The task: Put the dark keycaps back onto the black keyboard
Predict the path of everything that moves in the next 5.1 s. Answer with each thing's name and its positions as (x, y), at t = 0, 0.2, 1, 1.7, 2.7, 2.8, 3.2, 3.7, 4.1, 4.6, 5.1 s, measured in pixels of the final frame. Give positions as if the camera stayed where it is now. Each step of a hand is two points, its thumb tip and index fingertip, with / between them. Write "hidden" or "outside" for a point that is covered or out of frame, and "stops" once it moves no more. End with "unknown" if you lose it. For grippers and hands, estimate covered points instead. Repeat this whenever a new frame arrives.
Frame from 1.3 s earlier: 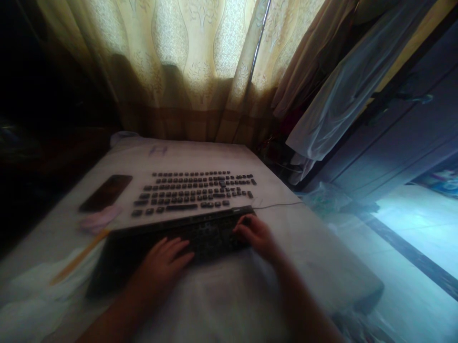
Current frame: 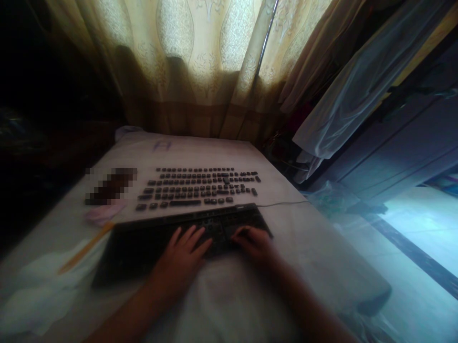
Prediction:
black keyboard: (182, 242) (182, 242) (182, 242) (182, 242) (182, 242) (182, 242) (182, 242) (182, 242) (190, 238) (199, 238) (187, 245)
wire keycap puller: (244, 232) (259, 221) (228, 233) (215, 237) hidden hidden hidden (271, 208) (276, 198) (271, 204) (268, 209)
dark keycap: (235, 238) (241, 232) (209, 238) (203, 240) (237, 199) stops
left hand: (201, 257)/(212, 241) (201, 257)/(211, 242) (206, 248)/(209, 242) (204, 245)/(207, 239) (204, 245)/(204, 238) (204, 245)/(204, 238) (204, 245)/(204, 238) (199, 244)/(201, 236) (183, 259)/(184, 216) (166, 238)/(158, 217) (183, 250)/(177, 224)
right hand: (236, 237)/(234, 240) (245, 227)/(244, 229) (217, 235)/(212, 234) (208, 247)/(202, 239) (238, 199)/(236, 196) (238, 200)/(236, 197) (239, 200)/(237, 196) (257, 212)/(255, 205) (269, 207)/(265, 210) (267, 213)/(263, 215) (262, 218)/(260, 223)

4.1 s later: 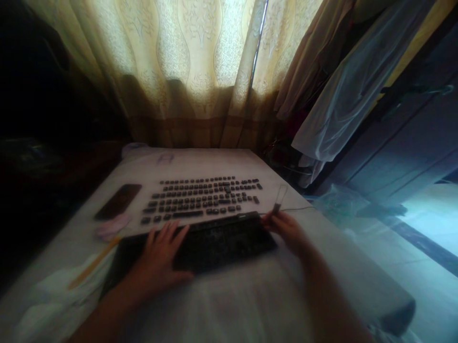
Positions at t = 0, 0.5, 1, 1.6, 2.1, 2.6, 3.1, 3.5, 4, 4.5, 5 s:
black keyboard: (192, 250) (202, 248) (189, 256) (186, 255) stops
wire keycap puller: (277, 206) (274, 212) (269, 217) (248, 240) (244, 250) (249, 243) (246, 243) (234, 248) (225, 250) (240, 219) (250, 204)
dark keycap: hidden hidden hidden hidden hidden (241, 251) (227, 257) (217, 254) (213, 252) (234, 220) (245, 206)
left hand: (187, 272)/(187, 228) (169, 250)/(162, 229) (186, 263)/(181, 236) (203, 281)/(200, 248) (203, 281)/(199, 247) (201, 272)/(199, 246) (216, 273)/(215, 249) (220, 263)/(220, 257) (215, 258)/(216, 254) (222, 246)/(219, 232) (201, 262)/(207, 245)
right hand: (270, 215)/(267, 218) (270, 222)/(266, 224) (264, 227)/(262, 232) (243, 253)/(240, 250) (240, 259)/(235, 262) (241, 251)/(244, 255) (233, 251)/(232, 255) (223, 249)/(220, 252) (217, 262)/(213, 252) (238, 225)/(231, 217) (246, 207)/(243, 203)

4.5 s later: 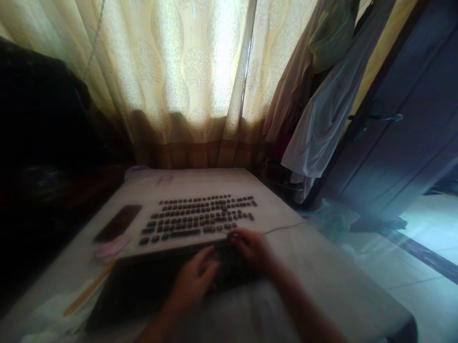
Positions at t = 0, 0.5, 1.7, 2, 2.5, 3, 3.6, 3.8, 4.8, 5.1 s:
wire keycap puller: (235, 236) (246, 222) (266, 227) (259, 245) (249, 258) (250, 260) (252, 255) (260, 241) (228, 253) (223, 251)
dark keycap: (230, 237) (241, 223) hidden hidden hidden hidden hidden hidden (241, 224) (241, 224)
dark keycap: hidden hidden hidden hidden hidden hidden (244, 267) (248, 254) (215, 250) (212, 251)
left hand: (217, 263)/(215, 250) (198, 282)/(204, 264) (207, 294)/(209, 271) (205, 296)/(208, 276) (205, 296)/(208, 276) (204, 295)/(208, 277) (206, 294)/(209, 276) (206, 294)/(209, 277) (214, 256)/(216, 253) (213, 255)/(216, 253)
right hand: (234, 242)/(227, 235) (242, 225)/(239, 221) (259, 236)/(258, 238) (254, 253)/(254, 253) (245, 269)/(242, 270) (247, 267)/(243, 270) (247, 256)/(246, 263) (252, 244)/(251, 250) (219, 252)/(214, 250) (215, 260)/(208, 253)

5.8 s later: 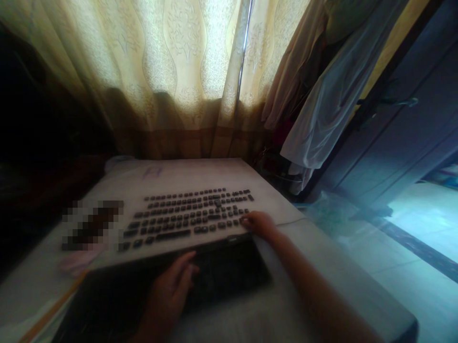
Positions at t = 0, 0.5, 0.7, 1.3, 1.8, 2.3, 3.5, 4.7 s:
wire keycap puller: hidden hidden hidden (263, 243) (265, 260) (264, 264) (269, 276) (268, 260)
dark keycap: hidden hidden hidden hidden hidden hidden (258, 287) (255, 266)
left hand: (190, 267)/(194, 255) (190, 268)/(195, 257) (192, 272)/(197, 260) (211, 313)/(213, 270) (211, 306)/(213, 269) (211, 305)/(212, 270) (212, 300)/(212, 268) (215, 299)/(213, 266)
right hand: (244, 222)/(241, 219) (248, 222)/(245, 218) (256, 222)/(254, 221) (255, 251)/(253, 252) (254, 262)/(253, 265) (253, 265)/(255, 270) (257, 273)/(252, 277) (256, 256)/(247, 265)

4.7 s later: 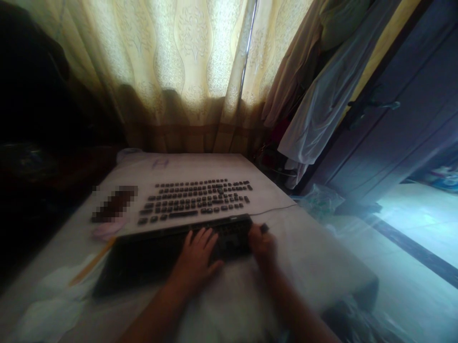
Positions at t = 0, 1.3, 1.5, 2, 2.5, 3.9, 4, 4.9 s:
wire keycap puller: (263, 229) (233, 232) (233, 231) (224, 236) (255, 206) (270, 222) (269, 224) (263, 234)
dark keycap: (253, 232) (220, 234) (219, 234) (217, 237) (248, 204) stops
left hand: (220, 259)/(218, 236) (215, 248)/(218, 235) (211, 244)/(215, 237) (211, 243)/(213, 233) (209, 241)/(209, 233) (217, 264)/(222, 246) (217, 264)/(222, 246) (217, 261)/(222, 243)
right hand: (254, 225)/(246, 235) (224, 229)/(218, 227) (228, 227)/(222, 223) (223, 238)/(216, 232) (251, 206)/(247, 202) (261, 228)/(260, 230) (261, 231)/(260, 233) (258, 239)/(255, 242)

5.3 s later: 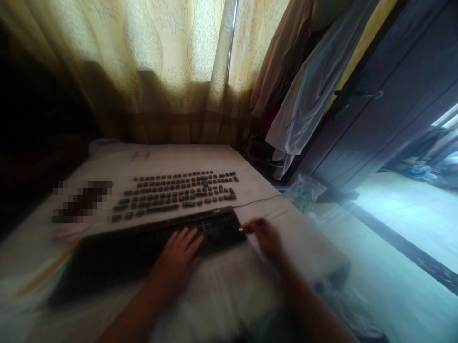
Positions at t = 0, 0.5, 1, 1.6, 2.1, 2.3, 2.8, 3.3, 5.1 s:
wire keycap puller: (258, 223) (228, 227) (218, 225) (203, 237) (249, 195) (247, 196) (246, 196) (229, 195) (118, 183)
dark keycap: (242, 230) (208, 236) (200, 231) (192, 239) (242, 195) (238, 196) (238, 195) (228, 190) hidden
left hand: (196, 256)/(203, 238) (201, 249)/(201, 235) (197, 243)/(198, 238) (194, 239)/(197, 233) (188, 238)/(191, 234) (185, 239)/(190, 236) (187, 239)/(190, 237) (189, 236)/(190, 228) (122, 187)/(120, 185)
right hand: (249, 223)/(245, 226) (220, 230)/(214, 233) (210, 227)/(204, 224) (198, 245)/(190, 238) (244, 195)/(242, 194) (241, 197)/(239, 196) (241, 198)/(239, 193) (226, 202)/(225, 205) unknown

